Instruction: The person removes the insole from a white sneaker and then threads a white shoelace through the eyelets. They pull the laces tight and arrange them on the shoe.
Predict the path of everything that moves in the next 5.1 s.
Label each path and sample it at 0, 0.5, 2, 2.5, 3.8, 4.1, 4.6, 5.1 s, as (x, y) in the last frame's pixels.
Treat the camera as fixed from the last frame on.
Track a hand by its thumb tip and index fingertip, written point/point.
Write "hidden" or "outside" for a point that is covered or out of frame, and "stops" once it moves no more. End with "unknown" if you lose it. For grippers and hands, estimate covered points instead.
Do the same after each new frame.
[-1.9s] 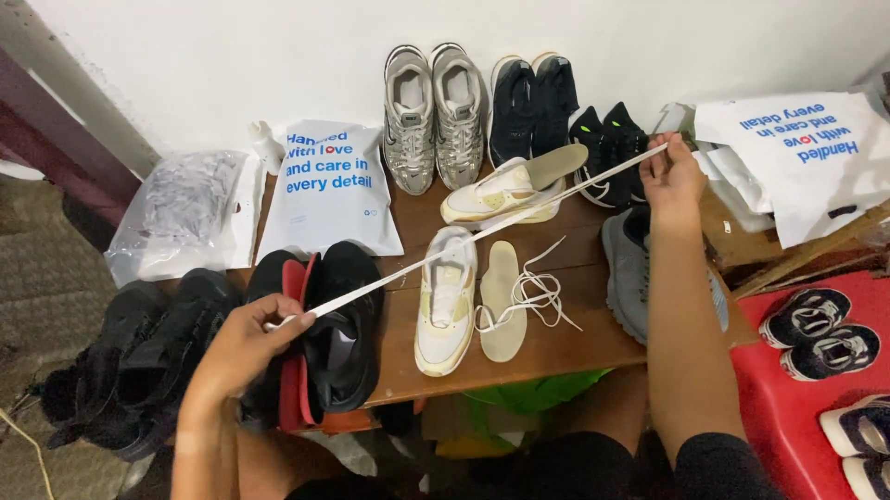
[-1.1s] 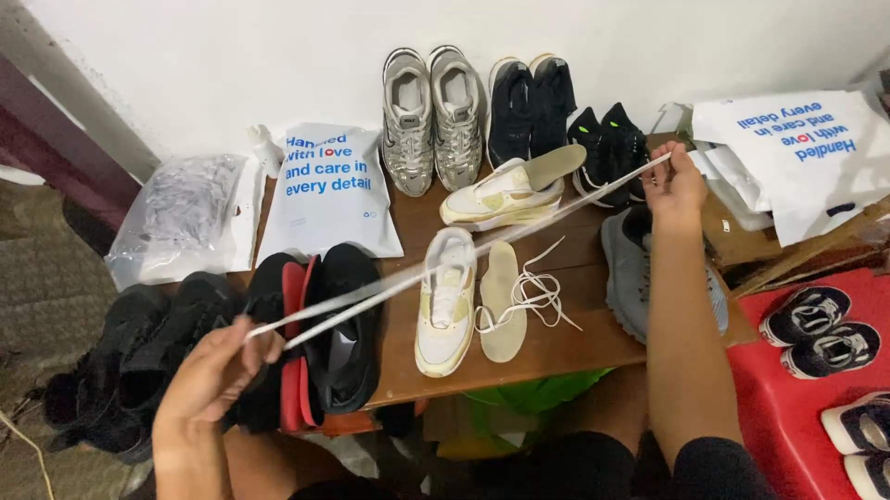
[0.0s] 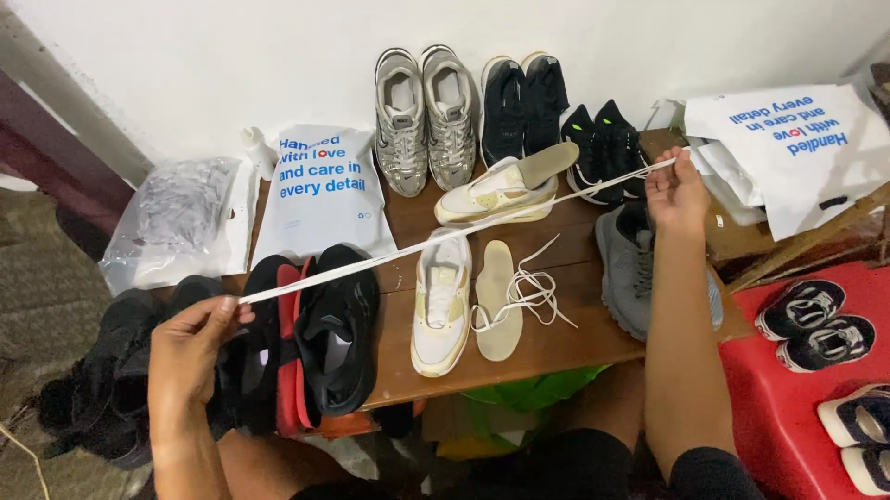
flat white shoelace: (456, 233) (483, 274) (404, 245) (428, 240) (459, 229) (461, 233) (470, 233) (476, 249)
left hand: (232, 301)/(239, 299) (293, 266)/(292, 267) (353, 214)/(359, 214) (358, 265)/(365, 267) (448, 225)/(462, 252) (445, 226)/(460, 236) (462, 244)/(471, 272) (458, 269)/(456, 298)
right hand: (683, 152)/(675, 149) (644, 128)/(643, 135) (426, 274)/(419, 286) (499, 204)/(496, 237) (478, 191)/(451, 177) (478, 197)/(444, 183) (500, 197)/(485, 212) (513, 226)/(500, 238)

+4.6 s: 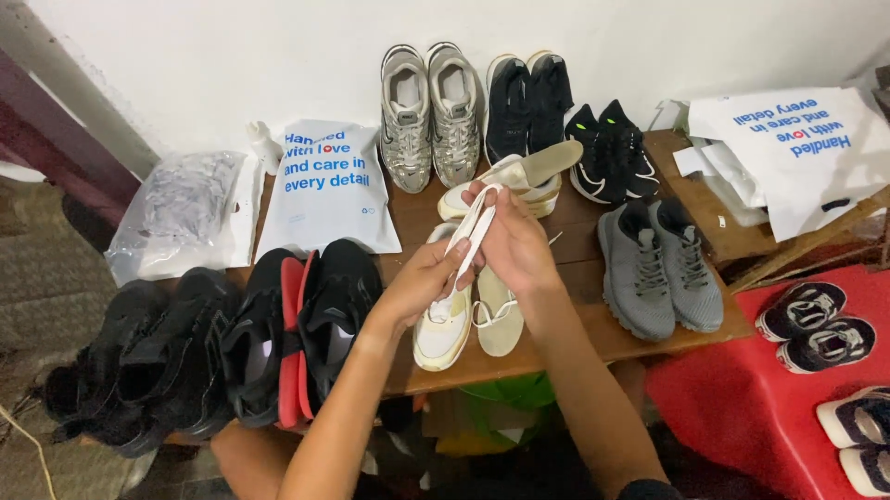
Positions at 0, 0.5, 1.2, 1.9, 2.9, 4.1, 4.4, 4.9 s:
flat white shoelace: (476, 226) (481, 243) (466, 292) (481, 268) (487, 236) (478, 256) (546, 170) hidden
left hand: (468, 237)/(476, 265) (463, 262)/(460, 291) (483, 297)/(464, 310) (478, 266)/(475, 281) (480, 236)/(494, 249) (454, 261)/(472, 256) (420, 301)/(426, 293) (389, 344)/(406, 345)
right hand: (506, 191)/(491, 205) (518, 221)/(505, 233) (481, 304)/(470, 297) (490, 261)/(476, 264) (479, 246)/(475, 210) (489, 252)/(488, 241) (547, 166)/(548, 160) (525, 170)/(523, 166)

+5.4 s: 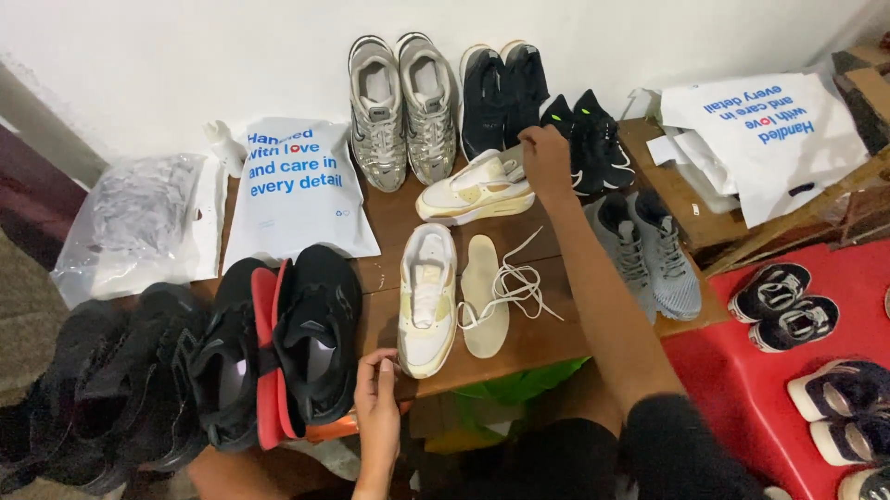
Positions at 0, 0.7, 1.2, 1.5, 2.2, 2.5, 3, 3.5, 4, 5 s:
tangled white shoelace: (515, 286) (509, 282) (537, 254) (545, 270) (571, 293) (564, 285) (571, 270) (564, 264) stops
beige insole: (483, 296) (483, 296) (483, 296) (483, 296) (483, 296) (483, 296) (483, 296) (483, 296) (488, 292) (502, 304)
left hand: (384, 362)/(397, 354) (440, 358)/(396, 320) (438, 361)/(397, 320) (442, 361)/(394, 321) (516, 265)/(521, 272) (485, 267)/(494, 278) (488, 335)/(501, 315) (510, 392)/(517, 367) (501, 397)/(509, 363) (433, 270)/(435, 280)
right hand: (527, 137)/(517, 134) (504, 302)/(495, 300) (557, 241)/(557, 241) (552, 267)/(550, 266) (523, 252)/(517, 253) (527, 259)/(530, 259) (627, 194)/(625, 194) (513, 265)/(516, 245) (485, 253)/(491, 225) (473, 286)/(449, 253)

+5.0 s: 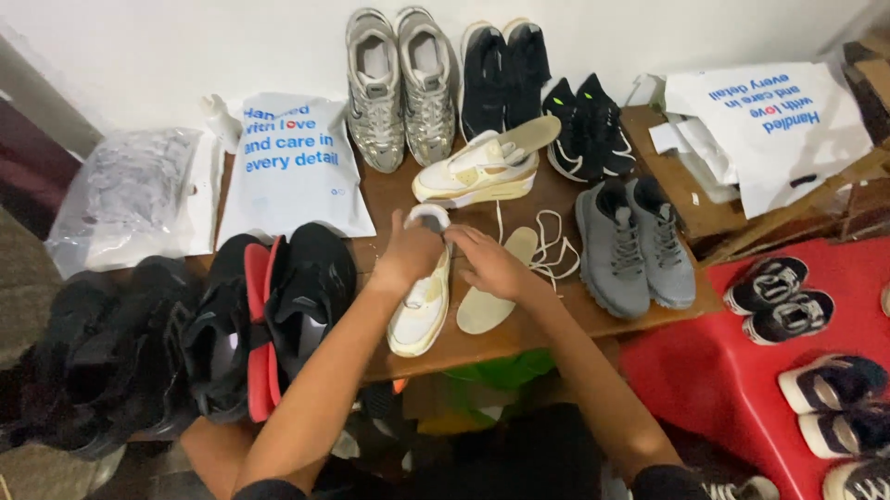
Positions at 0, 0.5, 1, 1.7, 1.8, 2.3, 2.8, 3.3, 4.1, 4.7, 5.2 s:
beige insole: (494, 286) (494, 286) (494, 286) (499, 280) (498, 279) (488, 253) (481, 207) (452, 220) (441, 245) (436, 249) (435, 261)
white and beige sneaker: (421, 286) (422, 286) (430, 265) (426, 266) (426, 266) (417, 273) (417, 273) (421, 272) (428, 269) (422, 270) (426, 283)
left hand: (426, 252)/(428, 262) (436, 278)/(425, 262) (397, 283)/(415, 279) (388, 286)/(413, 288) (389, 287)/(413, 288) (388, 289)/(417, 286) (389, 287)/(416, 287) (391, 290)/(420, 287) (383, 288)/(419, 284) (384, 288)/(418, 281) (399, 300)/(434, 293)
right hand: (465, 268)/(442, 234) (451, 270)/(453, 253) (484, 269)/(477, 257) (521, 285)/(481, 269) (517, 281)/(482, 268) (505, 276)/(488, 227) (476, 220)/(463, 215) (432, 259)/(415, 245) (456, 229)/(447, 222) (458, 229)/(462, 236) (454, 228)/(458, 241)

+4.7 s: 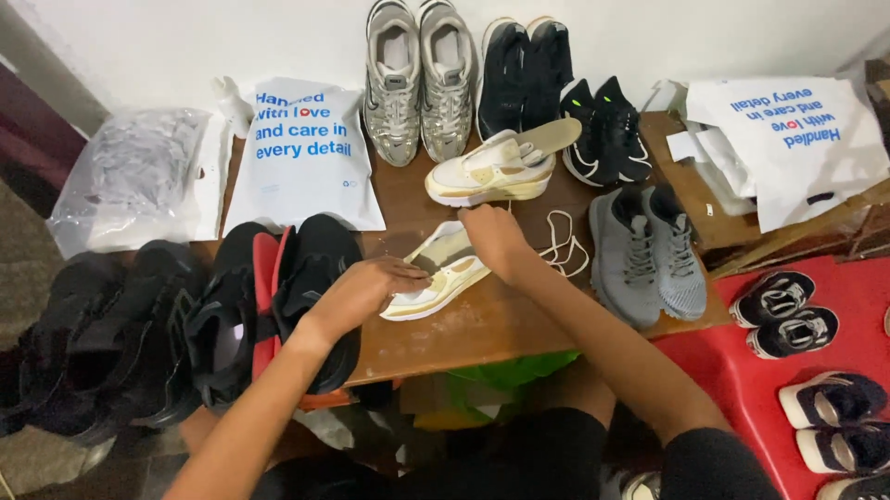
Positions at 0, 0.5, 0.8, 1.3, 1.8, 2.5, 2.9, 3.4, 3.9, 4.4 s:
beige insole: (449, 249) (447, 260) (453, 260) (454, 279) (455, 281) (456, 283) (459, 273) (457, 282) (458, 278) (454, 245)
white and beige sneaker: (441, 272) (444, 283) (448, 285) (456, 291) (456, 290) (456, 291) (457, 294) stops
left hand: (395, 286)/(431, 281) (411, 300)/(447, 294) (417, 306)/(450, 304) (458, 330)/(465, 337) (455, 334)/(463, 334) (456, 338)/(464, 340) (464, 339)/(460, 345) (469, 338)/(468, 340) (464, 334)/(471, 320) (458, 283)/(455, 282)
right hand: (471, 229)/(475, 236) (467, 227)/(471, 241) (478, 235)/(483, 252) (469, 262)/(454, 254) (492, 286)/(456, 247) (490, 288)/(454, 246) (473, 286)/(478, 296) (470, 281)/(442, 276) (469, 282)/(459, 279) (475, 309)/(471, 289)

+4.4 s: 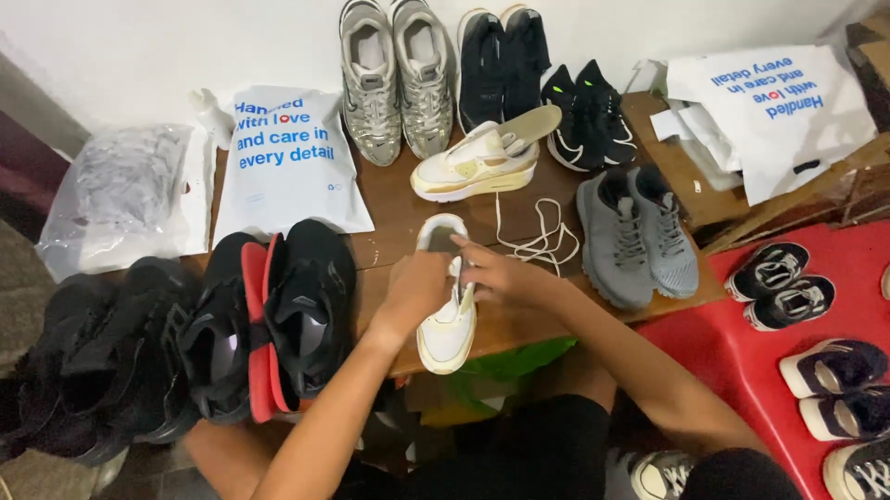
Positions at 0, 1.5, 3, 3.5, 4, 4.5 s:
tangled white shoelace: (542, 239) (542, 239) (542, 239) (542, 239) (545, 241) (519, 244)
beige insole: (442, 242) (444, 241) (432, 224) stops
white and beige sneaker: (446, 296) (442, 288) (437, 272) stops
left hand: (449, 280)/(446, 279) (435, 270)/(410, 243) (404, 264)/(398, 236) (408, 268)/(398, 240) (403, 291)/(394, 262) (414, 296)/(424, 290)
right hand: (467, 305)/(461, 284) (468, 266)/(477, 241) (460, 252)/(457, 230) (470, 257)/(470, 235) (516, 282)/(519, 272) (532, 249)/(536, 242)

